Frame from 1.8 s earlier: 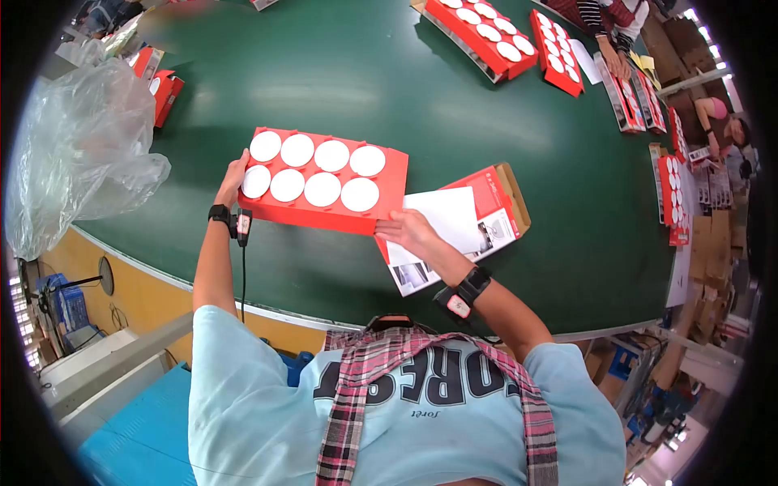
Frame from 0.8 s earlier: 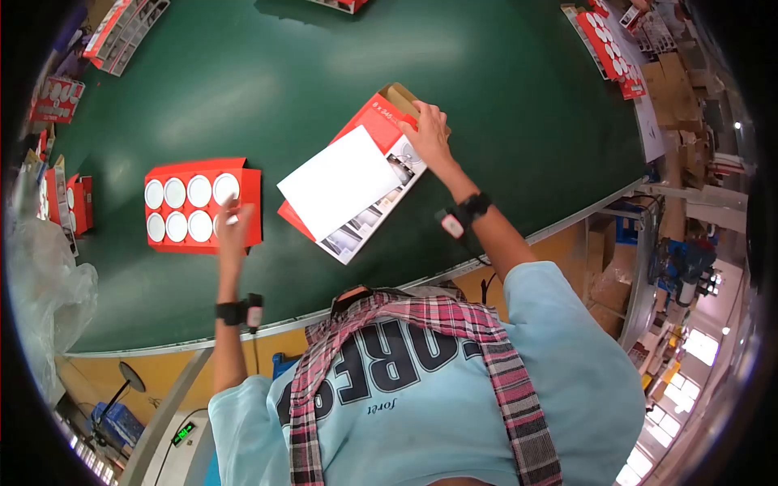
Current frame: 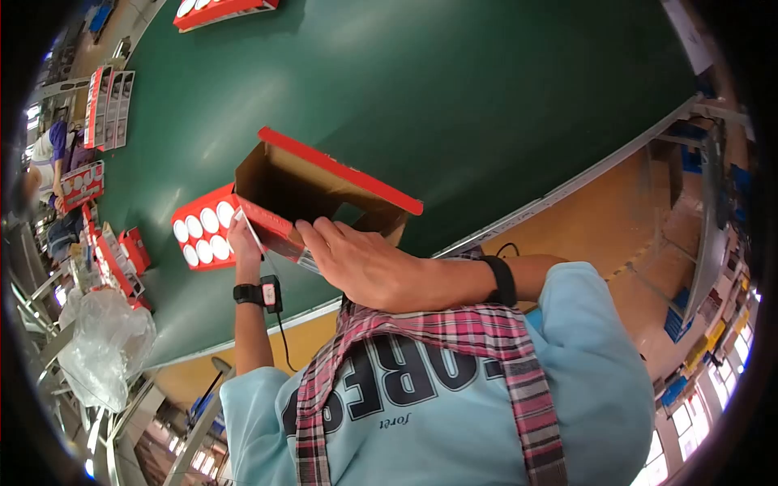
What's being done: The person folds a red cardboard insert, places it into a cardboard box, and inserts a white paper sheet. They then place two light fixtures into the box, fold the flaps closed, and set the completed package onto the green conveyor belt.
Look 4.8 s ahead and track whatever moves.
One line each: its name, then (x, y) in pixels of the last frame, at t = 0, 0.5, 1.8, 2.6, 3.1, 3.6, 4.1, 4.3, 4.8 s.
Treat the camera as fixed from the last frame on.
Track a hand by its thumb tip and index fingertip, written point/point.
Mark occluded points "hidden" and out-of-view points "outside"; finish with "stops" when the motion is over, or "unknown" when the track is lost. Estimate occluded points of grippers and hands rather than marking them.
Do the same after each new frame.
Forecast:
red cardboard insert with eight round white lights: (212, 228) (212, 228) (232, 218) (220, 213) (267, 215) (485, 194) (470, 148) (472, 144) (468, 151)
red Xanlite cardboard box: (319, 207) (313, 221) (319, 107) (325, 103) (325, 103) (325, 103) (325, 103) (324, 106) (222, 134)
white paper sheet: (253, 233) (264, 274) (324, 261) stops
left hand: (243, 215)/(245, 206) (236, 223)/(241, 217) (205, 258)/(217, 252) (191, 239)/(195, 229) (217, 223)/(219, 206) (435, 157)/(441, 152) (368, 196)/(343, 185) (345, 190)/(328, 180) (194, 160)/(194, 142)
right hand: (336, 266)/(308, 222) (332, 266)/(307, 239) (318, 114)/(318, 80) (201, 186)/(211, 183) (274, 181)/(276, 169) (524, 175)/(518, 166) (508, 132)/(502, 127) (506, 125)/(511, 122) (247, 154)/(245, 128)

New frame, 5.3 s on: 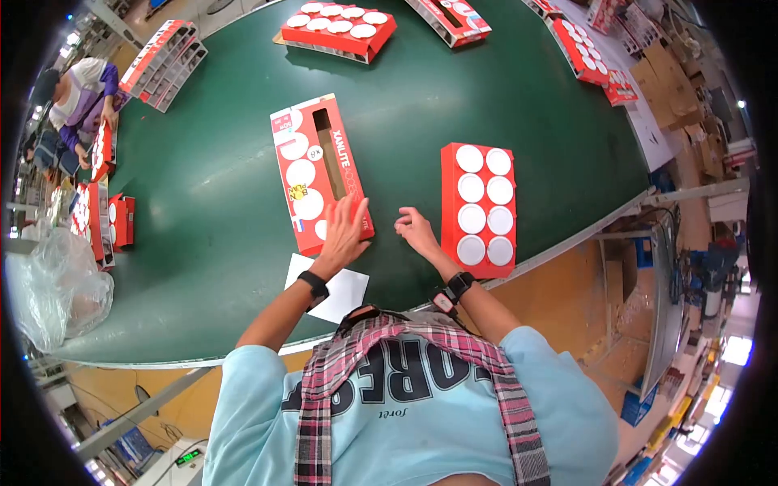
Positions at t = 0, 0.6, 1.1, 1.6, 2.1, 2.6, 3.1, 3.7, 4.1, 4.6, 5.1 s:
red cardboard insert with eight round white lights: (480, 209) (476, 210) (415, 223) (384, 234) (380, 231) (386, 231) (385, 223) (382, 186) stops
red Xanlite cardboard box: (321, 173) (322, 132) (318, 117) (319, 129) (322, 131) (326, 141) (328, 141) (325, 125) (320, 125) (300, 115) (315, 113)
left hand: (366, 240)/(364, 199) (337, 176)/(339, 165) (344, 143)/(345, 135) (344, 152)/(342, 150) (338, 168)/(337, 156) (331, 223)/(327, 193) (314, 228)/(323, 193) (305, 182)/(297, 169) (289, 195)/(291, 184) (297, 170)/(301, 174) (311, 159)/(314, 163)
right hand: (398, 225)/(400, 211) (503, 185)/(511, 188) (440, 201)/(450, 194) (394, 214)/(399, 201) (397, 215)/(399, 204) (398, 216)/(401, 204) (399, 208)/(403, 186) (368, 161)/(373, 148) (361, 153)/(369, 142) (338, 139)/(343, 131) (364, 135)/(352, 115)

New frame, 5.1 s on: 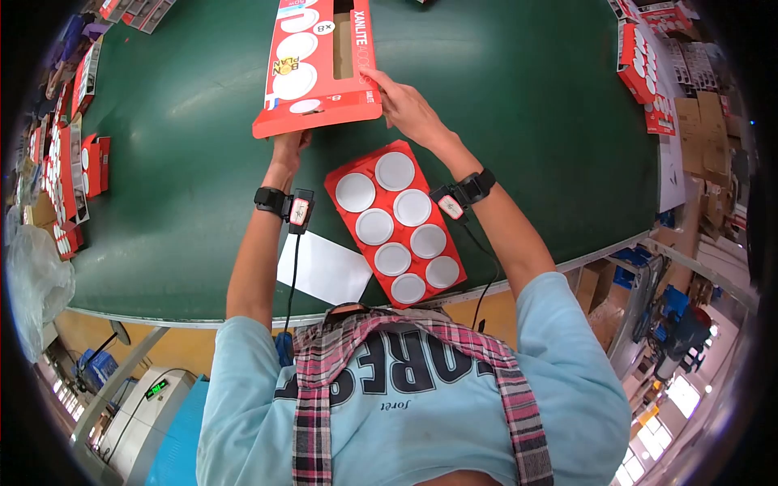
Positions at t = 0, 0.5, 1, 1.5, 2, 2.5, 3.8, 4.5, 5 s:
red cardboard insert with eight round white lights: (396, 224) (396, 224) (396, 224) (396, 224) (396, 224) (350, 218) (330, 239) (363, 235) (397, 236)
red Xanlite cardboard box: (322, 51) (326, 48) (365, 78) (374, 89) (376, 89) (361, 63) (356, 105) (371, 107) (378, 101)
left hand: (307, 110)/(309, 114) (304, 111)/(310, 106) (331, 144)/(335, 135) (330, 174)/(326, 160) (331, 178)/(330, 175) (296, 128)/(295, 128) (314, 183)/(308, 181) (326, 190)/(323, 177) (339, 164)/(334, 158)
right hand: (376, 99)/(366, 70) (377, 103)/(371, 74) (418, 130)/(418, 96) (426, 149)/(424, 119) (427, 147)/(426, 119) (399, 125)/(398, 94) (408, 168)/(404, 137) (413, 192)/(421, 153) (430, 170)/(432, 151)

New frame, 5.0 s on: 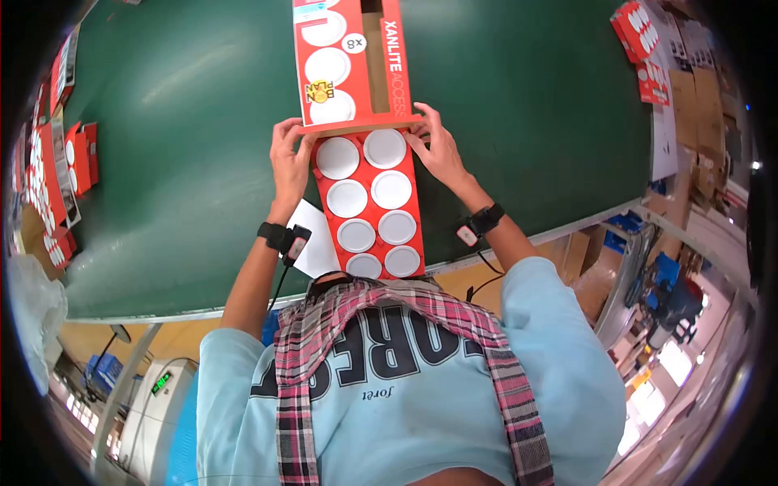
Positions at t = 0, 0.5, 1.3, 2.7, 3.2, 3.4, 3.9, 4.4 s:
left hand: (314, 131)/(309, 126) (311, 137)/(313, 133) (312, 144)/(313, 146) (313, 144)/(316, 148) (316, 146)/(313, 139) (310, 149)/(301, 128) (296, 162)/(299, 139) (294, 163)/(294, 151)
right hand: (410, 131)/(413, 111) (419, 150)/(419, 127) (417, 146)/(419, 132) (419, 127)/(401, 132) (425, 124)/(401, 121) (416, 139)/(410, 128) (415, 148)/(411, 131) (413, 149)/(408, 132)

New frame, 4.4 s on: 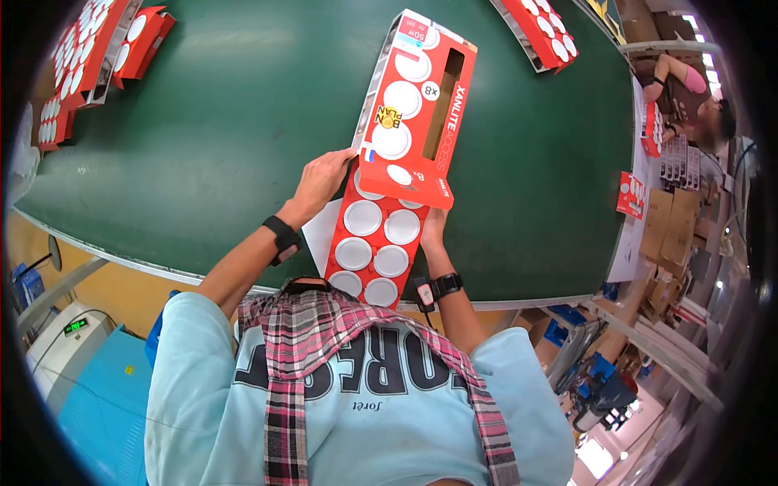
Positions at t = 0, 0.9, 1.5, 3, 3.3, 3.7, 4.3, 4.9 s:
red cardboard insert with eight round white lights: (378, 237) (378, 236) (312, 205) (279, 219) (282, 221) (279, 220) (272, 218) (271, 222)
red Xanlite cardboard box: (417, 107) (420, 112) (338, 70) (298, 78) (286, 82) (288, 75) (286, 79) (276, 79)
left hand: (346, 162)/(351, 152) (353, 157)/(351, 155) (274, 120)/(272, 117) (241, 148)/(245, 130) (237, 128)/(232, 132) (240, 126)/(232, 126) (228, 145)/(225, 116) (223, 159)/(230, 147)
right hand: (438, 191)/(432, 180) (440, 190)/(436, 182) (376, 135)/(374, 130) (307, 158)/(323, 146) (308, 161)/(326, 146) (309, 161)/(327, 150) (308, 159)/(320, 152) (310, 166)/(323, 155)

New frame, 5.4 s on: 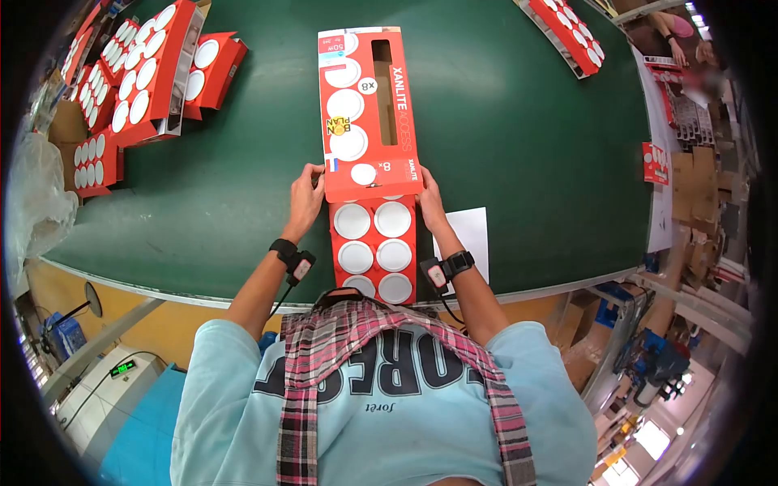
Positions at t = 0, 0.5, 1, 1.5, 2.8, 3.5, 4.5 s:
red Xanlite cardboard box: (368, 107) (375, 101) (374, 102) (381, 103) (371, 111) (378, 108) (394, 109)
left hand: (324, 173)/(323, 170) (308, 170)/(318, 162) (334, 165)/(335, 153) (337, 153)/(346, 153) (340, 184)/(343, 188) (366, 203)/(383, 165) (374, 180)/(384, 175)

